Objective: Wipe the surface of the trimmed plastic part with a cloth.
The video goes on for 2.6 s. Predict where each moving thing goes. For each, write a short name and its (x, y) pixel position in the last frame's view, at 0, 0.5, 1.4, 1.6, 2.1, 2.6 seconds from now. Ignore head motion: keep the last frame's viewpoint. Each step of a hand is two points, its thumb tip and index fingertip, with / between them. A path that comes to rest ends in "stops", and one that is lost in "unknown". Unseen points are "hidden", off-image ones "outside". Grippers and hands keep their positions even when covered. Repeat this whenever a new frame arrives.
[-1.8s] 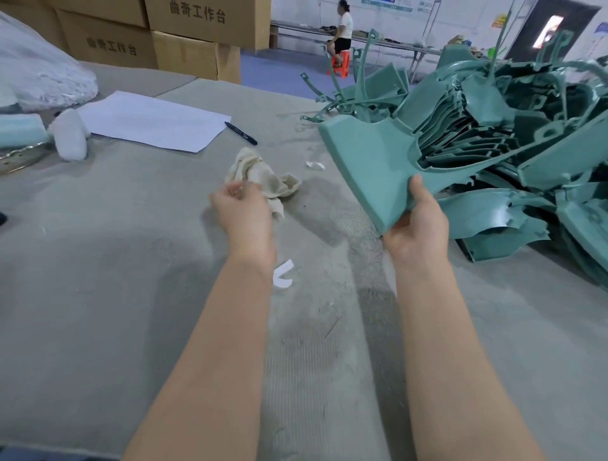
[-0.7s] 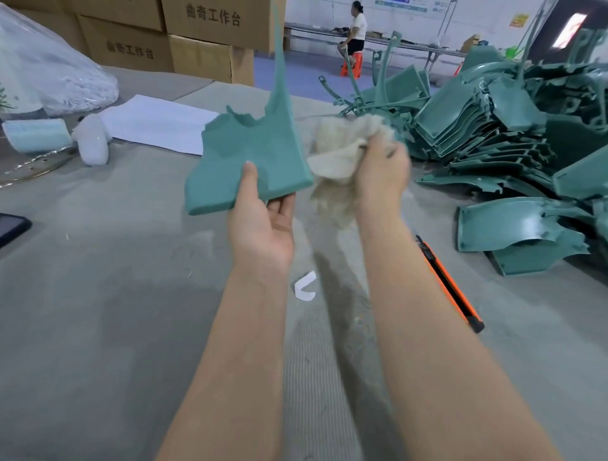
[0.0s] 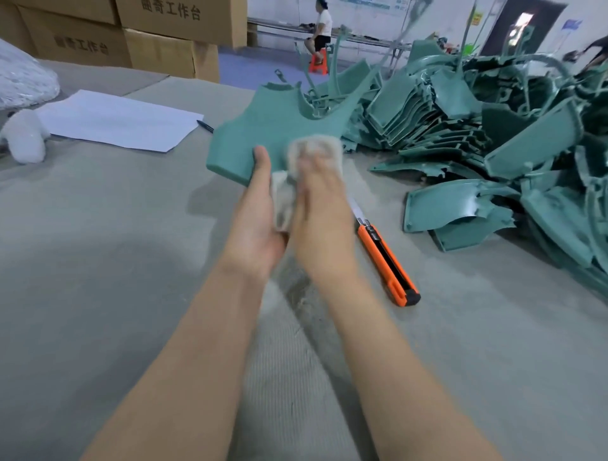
green plastic part: (277, 128) (289, 169) (295, 167) (310, 178) (333, 192) (353, 205)
off-white cloth: (306, 166) (349, 185) (335, 157) (351, 164) (387, 165) (405, 166)
left hand: (261, 148)/(297, 151) (281, 167)/(287, 162) (309, 171)/(328, 171) (318, 183)/(328, 178) (334, 193)/(343, 195) (351, 211)/(364, 202)
right hand: (301, 183)/(298, 151) (371, 159)/(370, 150) (337, 163)/(343, 140) (360, 167)/(366, 153) (404, 155)/(413, 143) (424, 160)/(400, 186)

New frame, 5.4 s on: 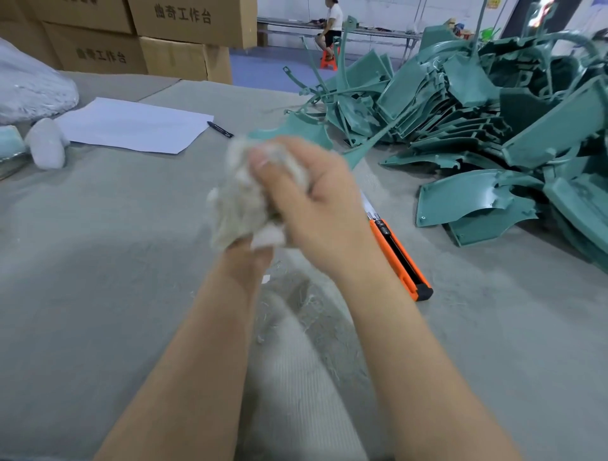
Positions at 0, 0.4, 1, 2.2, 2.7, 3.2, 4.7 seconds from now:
green plastic part: hidden hidden (302, 125) (298, 134) (340, 158) (274, 126) (291, 124)
off-white cloth: (252, 193) (315, 193) (366, 193) (344, 171) (391, 188) (301, 175) (333, 206)

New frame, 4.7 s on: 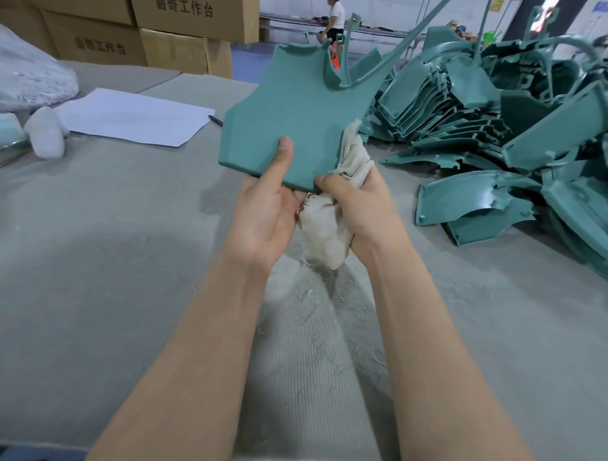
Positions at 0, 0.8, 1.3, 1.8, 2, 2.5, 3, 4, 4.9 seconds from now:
off-white cloth: (334, 202) (335, 202) (335, 201) (324, 190) (334, 188) (331, 196) (328, 202) stops
left hand: (287, 142)/(300, 134) (287, 141)/(301, 135) (280, 142)/(297, 136) (280, 144)/(298, 134) (294, 148)/(304, 138) (293, 149)/(308, 139) (290, 152)/(302, 139) (288, 150)/(295, 136) (295, 155)/(305, 144)
right hand: (316, 185)/(317, 167) (318, 183)/(322, 167) (324, 184)/(324, 171) (310, 170)/(317, 154) (331, 159)/(358, 151) (311, 174)/(314, 164) (308, 183)/(312, 174) (303, 188)/(305, 177) (309, 180)/(313, 176)

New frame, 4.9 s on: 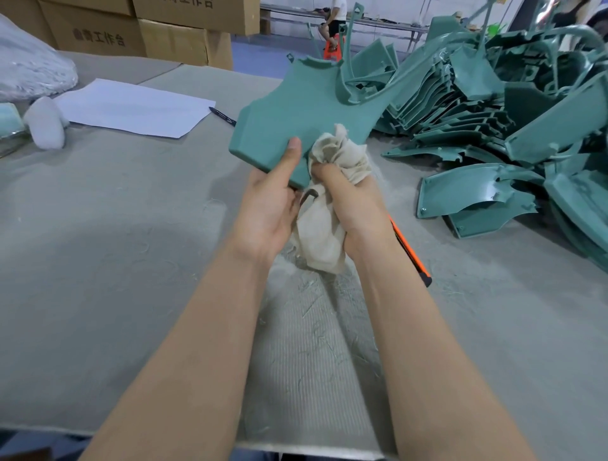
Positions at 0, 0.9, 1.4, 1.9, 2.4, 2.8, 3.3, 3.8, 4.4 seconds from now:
green plastic part: (304, 116) (309, 122) (306, 122) (311, 122) (305, 125) (299, 127) (293, 121) (304, 112) (292, 135)
off-white cloth: (328, 195) (330, 200) (329, 200) (329, 202) (326, 202) (328, 203) (346, 196) (331, 201) (379, 173)
left hand: (296, 146)/(306, 134) (304, 148)/(310, 138) (302, 148)/(309, 139) (304, 150)/(311, 139) (300, 149)/(307, 141) (296, 150)/(300, 142) (287, 143)/(294, 138) (299, 144)/(309, 133) (275, 140)/(279, 130)
right hand: (311, 171)/(315, 167) (313, 170)/(315, 166) (312, 171)/(314, 169) (311, 166)/(311, 162) (312, 174)/(314, 168) (314, 178)/(314, 174) (341, 154)/(335, 165) (306, 173)/(310, 164) (413, 130)/(374, 144)

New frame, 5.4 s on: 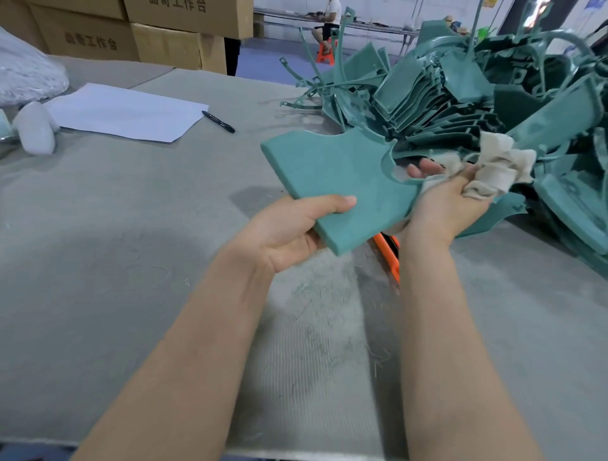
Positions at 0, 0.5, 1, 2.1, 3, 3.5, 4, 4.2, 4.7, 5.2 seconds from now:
green plastic part: (347, 183) (267, 164) (289, 192) (273, 180) (268, 176) (262, 170) (257, 147) (291, 123) (238, 126) (365, 159)
off-white cloth: (398, 179) (410, 180) (421, 189) (410, 193) (396, 201) (384, 201) (390, 213) (322, 189) (302, 200) (386, 195)
left hand: (355, 202)/(360, 182) (275, 175)/(273, 161) (289, 205)/(295, 188) (269, 189)/(273, 175) (270, 186)/(272, 171) (263, 182)/(266, 167) (265, 164)/(262, 144) (310, 165)/(312, 150) (248, 136)/(253, 129) (362, 213)/(340, 133)

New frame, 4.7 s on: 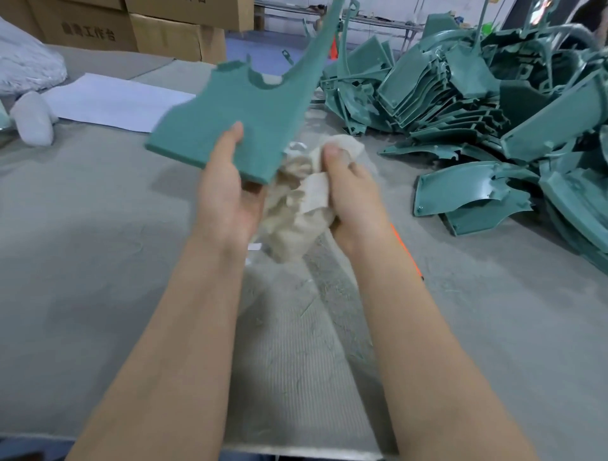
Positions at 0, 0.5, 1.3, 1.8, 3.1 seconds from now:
green plastic part: (242, 119) (370, 154) (277, 116) (290, 116) (313, 199)
off-white cloth: (306, 195) (391, 191) (291, 160) (299, 156) (367, 161)
left hand: (252, 129)/(258, 122) (368, 209)/(346, 127) (205, 116)/(279, 120) (251, 112)/(303, 127) (312, 157)/(326, 165)
right hand: (319, 148)/(306, 163) (418, 142)/(402, 168) (241, 164)/(238, 137) (275, 170)/(263, 142) (364, 149)/(362, 144)

